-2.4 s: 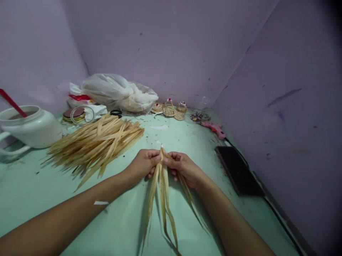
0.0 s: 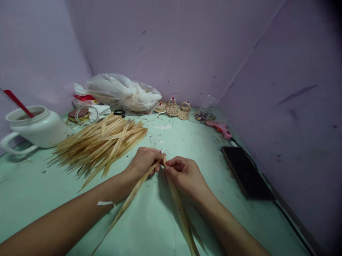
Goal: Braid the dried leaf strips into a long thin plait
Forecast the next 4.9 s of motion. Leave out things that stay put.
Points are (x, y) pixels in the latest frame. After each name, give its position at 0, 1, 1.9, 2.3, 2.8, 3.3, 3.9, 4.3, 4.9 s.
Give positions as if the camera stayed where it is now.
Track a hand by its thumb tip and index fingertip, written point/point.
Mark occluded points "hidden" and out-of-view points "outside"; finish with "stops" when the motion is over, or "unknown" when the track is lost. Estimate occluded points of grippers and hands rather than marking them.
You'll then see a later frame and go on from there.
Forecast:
bundle of dried leaf strips bound at one end: (171, 183) (161, 186) (160, 183) (181, 186) (160, 176) (168, 186) (163, 184) (158, 186) (159, 184)
left hand: (164, 159)/(166, 161) (170, 171)/(174, 167) (166, 162)/(164, 157) (171, 180)/(174, 181) (173, 160)/(172, 160) (166, 167)/(163, 173) (161, 159)/(162, 162) (162, 160)/(158, 160) (169, 162)/(165, 160)
right hand: (163, 169)/(164, 169) (164, 164)/(167, 167) (164, 161)/(164, 169) (168, 161)/(165, 160) (166, 164)/(166, 167) (165, 169)/(167, 163) (163, 168)/(157, 166) unknown

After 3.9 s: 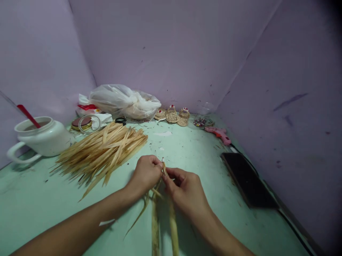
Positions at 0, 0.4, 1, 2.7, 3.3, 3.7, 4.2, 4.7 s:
bundle of dried leaf strips bound at one end: (164, 192) (158, 195) (159, 193) (173, 183) (174, 196) (176, 192) (173, 186) (153, 195)
left hand: (161, 167)/(162, 169) (162, 168)/(159, 167) (169, 170)/(165, 168) (170, 204)/(174, 201) (172, 178)/(167, 179) (171, 174)/(162, 182) (162, 172)/(161, 177) (161, 169)/(158, 168)

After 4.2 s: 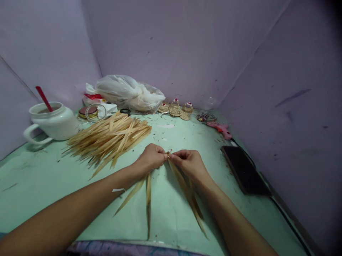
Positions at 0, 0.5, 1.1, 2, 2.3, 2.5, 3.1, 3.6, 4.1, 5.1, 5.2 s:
bundle of dried leaf strips bound at one end: (175, 171) (157, 177) (179, 172) (161, 172) (161, 166) (166, 158) (163, 159) (180, 176) (177, 171) (153, 178) (153, 176)
left hand: (166, 158)/(165, 162) (165, 155)/(162, 154) (176, 160)/(168, 166) (168, 156)/(166, 162) (168, 158)/(165, 161) (166, 159)/(164, 161) (166, 155)/(167, 160) (175, 163)/(174, 166) (173, 155)/(170, 159) (163, 154)/(162, 161) (162, 154)/(162, 160)
right hand: (170, 156)/(171, 160) (164, 169)/(157, 167) (174, 151)/(179, 159) (169, 154)/(171, 163) (166, 156)/(168, 165) (166, 156)/(166, 164) (168, 150)/(166, 157) (175, 147)/(175, 150) (169, 156)/(169, 153) (167, 163)/(163, 165) (165, 169)/(160, 167)

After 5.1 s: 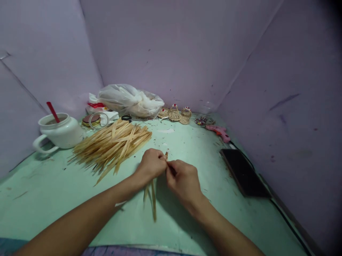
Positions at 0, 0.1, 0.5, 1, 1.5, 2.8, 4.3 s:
bundle of dried leaf strips bound at one end: (155, 182) (154, 180) (155, 183) (169, 182) (176, 186) (176, 182) (170, 168)
left hand: (164, 158)/(163, 165) (163, 159)/(163, 164) (160, 161)/(161, 163) (168, 162)/(165, 170) (176, 167)/(172, 177) (171, 166)/(173, 169) (165, 156)/(165, 163)
right hand: (168, 167)/(164, 169) (166, 173)/(161, 171) (162, 179)/(158, 176) (171, 152)/(172, 162) (172, 153)/(178, 163) (171, 157)/(169, 157) (171, 162)/(167, 164)

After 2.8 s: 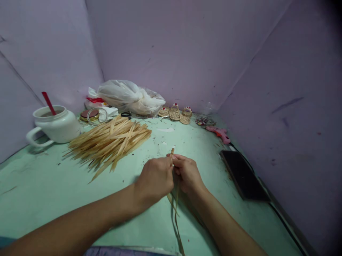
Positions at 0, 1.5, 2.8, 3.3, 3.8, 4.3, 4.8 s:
bundle of dried leaf strips bound at one end: (175, 183) (169, 169) (157, 173) (163, 172) (156, 163) (161, 170) (160, 169)
left hand: (170, 166)/(172, 170) (164, 156)/(163, 163) (161, 159)/(161, 164) (162, 161)/(163, 166) (159, 156)/(159, 160) (165, 158)/(163, 164) (166, 159)/(166, 163)
right hand: (170, 157)/(168, 157) (170, 162)/(166, 164) (168, 190)/(157, 189) unknown

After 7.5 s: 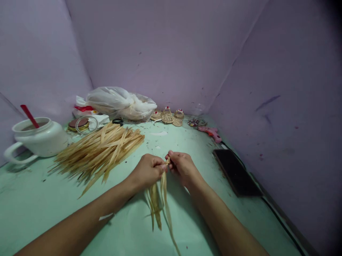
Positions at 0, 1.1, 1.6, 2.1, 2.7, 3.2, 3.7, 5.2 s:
bundle of dried leaf strips bound at one end: (163, 181) (162, 179) (155, 175) (156, 169) (165, 170) (161, 171) (157, 171) (156, 169)
left hand: (166, 169)/(159, 177) (163, 163)/(157, 174) (163, 163)/(164, 165) (160, 161)/(162, 162) (163, 174)/(169, 176) (159, 159)/(159, 161) unknown
right hand: (167, 152)/(166, 160) (165, 151)/(163, 160) (156, 162)/(158, 169) (161, 160)/(160, 167) (163, 159)/(161, 161) (158, 160)/(159, 168) (155, 163)/(155, 162) (157, 165)/(156, 173)

